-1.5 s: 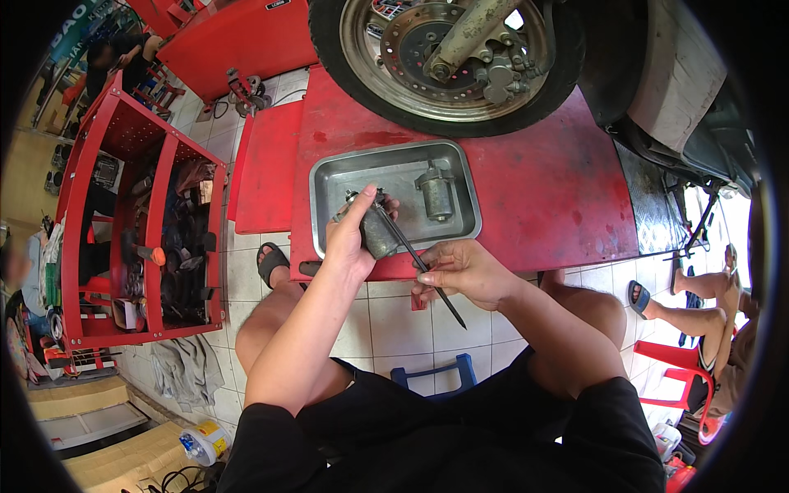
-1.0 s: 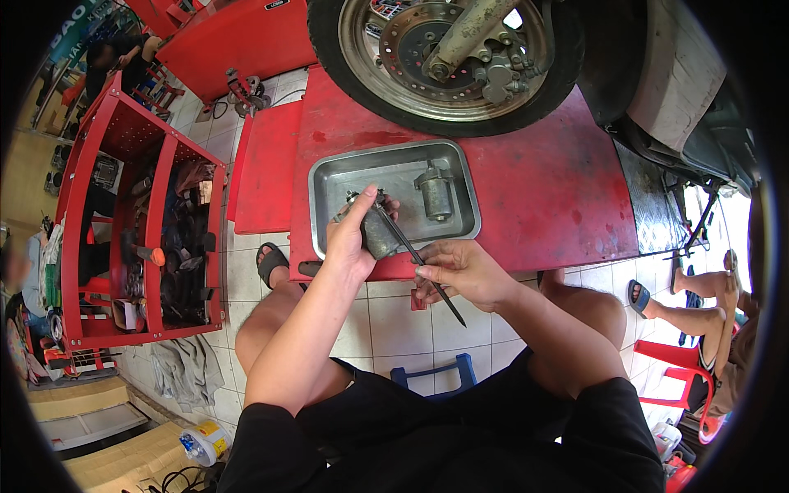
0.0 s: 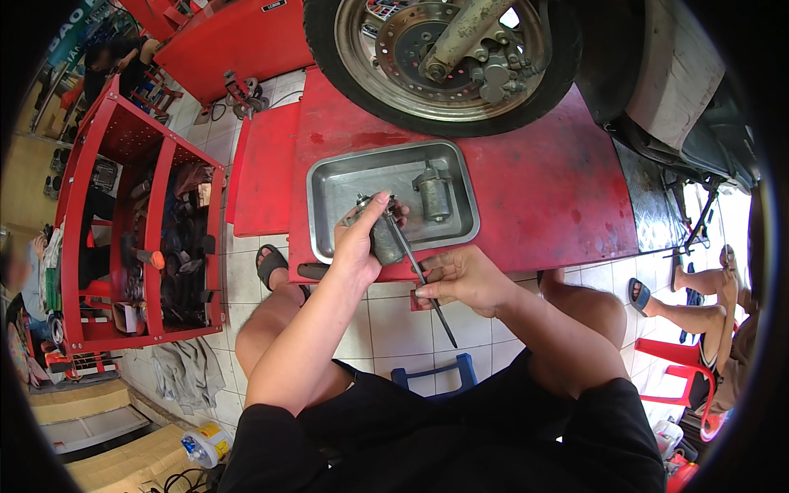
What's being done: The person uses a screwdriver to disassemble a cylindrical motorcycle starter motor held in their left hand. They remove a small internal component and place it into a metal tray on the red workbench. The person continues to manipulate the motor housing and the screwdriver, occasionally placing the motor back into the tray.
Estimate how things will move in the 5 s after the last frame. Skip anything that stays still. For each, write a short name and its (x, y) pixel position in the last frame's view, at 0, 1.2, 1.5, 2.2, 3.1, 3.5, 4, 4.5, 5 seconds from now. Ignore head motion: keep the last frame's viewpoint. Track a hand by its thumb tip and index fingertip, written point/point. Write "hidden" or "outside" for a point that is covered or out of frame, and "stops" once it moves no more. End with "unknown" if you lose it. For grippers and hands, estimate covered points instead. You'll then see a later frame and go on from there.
grey cylindrical starter motor: (383, 235) (387, 237) (385, 239) (383, 237) (378, 233) (366, 233) (342, 230) (322, 224) (323, 224)
long black screwdriver: (422, 279) (430, 279) (429, 284) (426, 284) (422, 278) (415, 273) (406, 275) (386, 282) (408, 251)
left hand: (384, 193)/(389, 198) (384, 195)/(393, 201) (382, 196)/(392, 204) (383, 195)/(389, 203) (374, 192)/(383, 201) (359, 193)/(363, 203) (327, 189)/(331, 198) (301, 184)/(310, 188) (303, 183)/(312, 192)
right hand: (422, 289)/(416, 275) (426, 299)/(420, 283) (431, 304)/(419, 280) (428, 306)/(417, 283) (425, 298)/(421, 284) (417, 288)/(415, 282) (405, 282)/(404, 284) (383, 281)/(383, 291) (405, 256)/(406, 264)

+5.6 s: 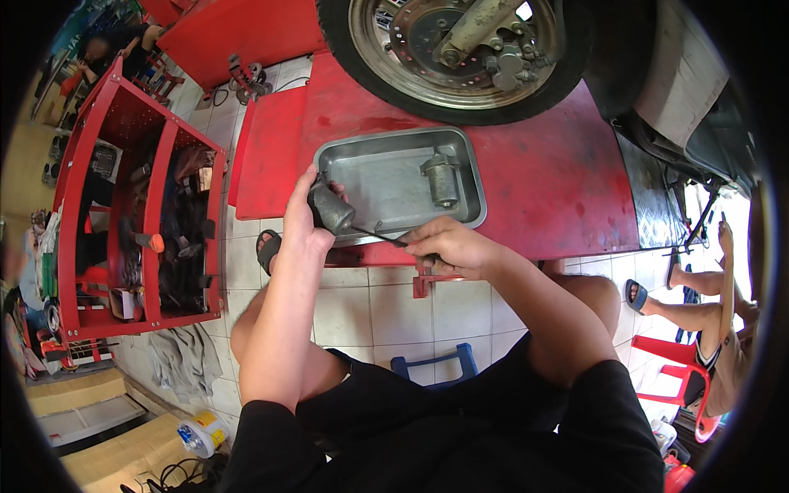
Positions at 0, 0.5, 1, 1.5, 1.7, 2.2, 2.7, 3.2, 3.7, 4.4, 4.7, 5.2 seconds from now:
grey cylindrical starter motor: (330, 206) (335, 208) (329, 205) (330, 206) (330, 206) (330, 206) (328, 205) (356, 168) (372, 191) (387, 200) stops
long black screwdriver: (403, 245) (410, 239) (410, 229) (405, 231) (407, 237) (401, 240) (405, 215) (442, 213) (437, 235) (426, 242) (429, 247) (429, 252)
left hand: (312, 165)/(321, 175) (319, 165)/(326, 173) (308, 165)/(316, 164) (310, 163)/(318, 171) (310, 163)/(318, 166) (310, 165)/(319, 167) (303, 165)/(319, 167) (298, 150)/(356, 135) (338, 145)/(380, 158) (356, 154)/(385, 173) (357, 163)/(386, 178) (361, 163)/(376, 180)
right hand: (414, 250)/(404, 253) (415, 243)/(407, 244) (410, 235)/(404, 236) (407, 239)/(400, 233) (409, 243)/(409, 246) (406, 246)/(397, 235) (415, 226)/(407, 222) (455, 224)/(440, 224) (452, 242)/(438, 252) (440, 246)/(426, 259) (439, 250)/(422, 260) (431, 246)/(420, 269)

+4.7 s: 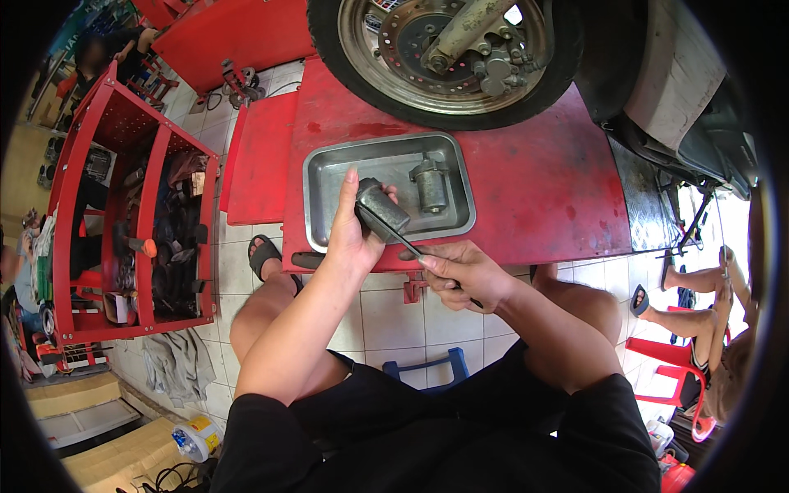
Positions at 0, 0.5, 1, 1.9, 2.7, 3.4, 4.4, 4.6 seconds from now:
long black screwdriver: (417, 253) (416, 258) (411, 255) (405, 252) (408, 265) (411, 264) (415, 267) (413, 271)
left hand: (345, 170)/(374, 184) (349, 169)/(364, 186) (358, 169)/(363, 185) (349, 164)/(354, 181) (357, 169)/(364, 189) (359, 171)/(367, 193) (373, 175)/(377, 193) (371, 174)/(375, 193)
right hand: (427, 256)/(410, 266) (419, 252)/(408, 275) (415, 250)/(408, 273) (410, 260)/(401, 268) (417, 270)/(402, 262) (420, 276)/(405, 261) (410, 282)/(412, 266) (404, 282)/(409, 276)

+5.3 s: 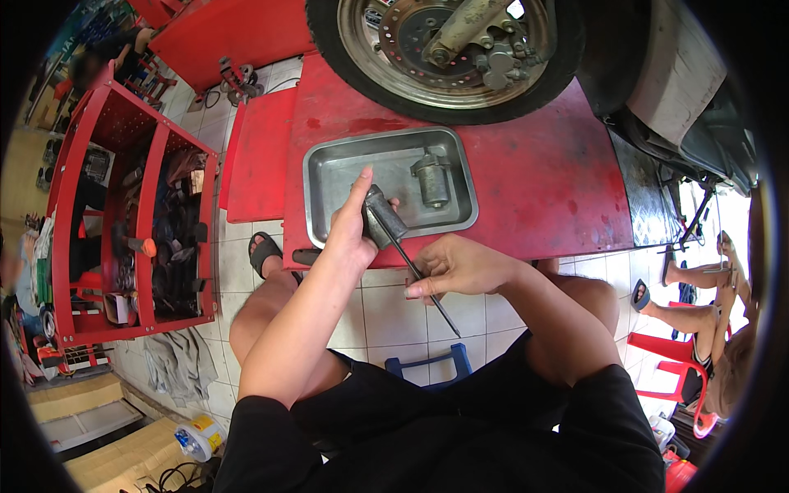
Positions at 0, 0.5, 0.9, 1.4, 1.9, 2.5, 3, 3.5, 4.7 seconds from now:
grey cylindrical starter motor: (380, 217) (379, 216) (378, 216) (363, 214) (345, 219) (322, 218) (318, 212) (320, 208) (310, 211)
long black screwdriver: (414, 270) (414, 270) (414, 271) (407, 258) (377, 265) (370, 255) (372, 250) (382, 236) (411, 214)
right hand: (416, 301)/(404, 277) (419, 301)/(405, 281) (419, 300)/(408, 284) (406, 289)/(410, 280) (383, 288)/(383, 268) (368, 275)/(377, 258) (369, 261)/(378, 255) (381, 237)/(380, 237) (429, 227)/(428, 225)

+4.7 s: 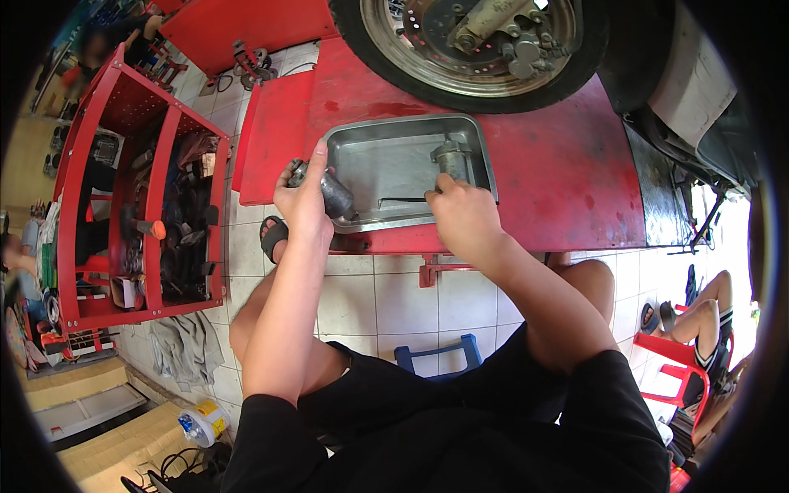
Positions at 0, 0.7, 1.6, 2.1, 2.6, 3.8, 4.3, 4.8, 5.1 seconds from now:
grey cylindrical starter motor: (327, 194) (330, 192) (333, 193) (365, 183) (452, 180) (396, 187) stops
long black screwdriver: (429, 200) (430, 206) (416, 207) (458, 183) (486, 206) (468, 217) (454, 230) (445, 241) (450, 234)
left hand: (319, 145)/(308, 160) (322, 145)/(309, 157) (322, 143)/(318, 159) (321, 141)/(361, 148) (387, 143)/(439, 148) (366, 140)/(392, 155) (364, 143)/(390, 157) (367, 146)/(393, 152) (366, 149)/(387, 150)
right hand: (447, 214)/(446, 211) (446, 222)/(444, 216) (437, 221)/(430, 216) (451, 201)/(461, 187) (451, 224)/(475, 221) (479, 233)/(478, 249) (464, 241)/(467, 261) (459, 243)/(453, 274) (454, 244)/(460, 264)

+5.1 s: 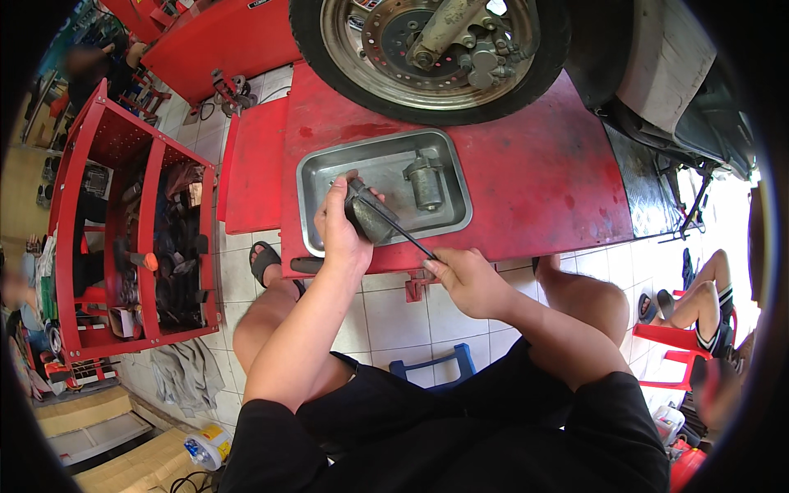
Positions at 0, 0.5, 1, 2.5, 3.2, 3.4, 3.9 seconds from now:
grey cylindrical starter motor: (367, 213) (366, 211) (373, 215) (379, 219) (387, 222) stops
long black screwdriver: (424, 250) (424, 254) (420, 252) (421, 259) (422, 266) stops
left hand: (336, 175)/(358, 173) (335, 170)/(354, 171) (349, 173)/(366, 174) (358, 178)/(373, 176) (382, 196)/(390, 167) (391, 201)/(397, 172) (388, 196)/(395, 170)
right hand: (428, 260)/(438, 279) (426, 261)/(424, 276) (427, 250)/(425, 273) (424, 256)/(420, 272) (420, 281)/(417, 282) (424, 284)/(427, 282) (423, 286)/(428, 287)

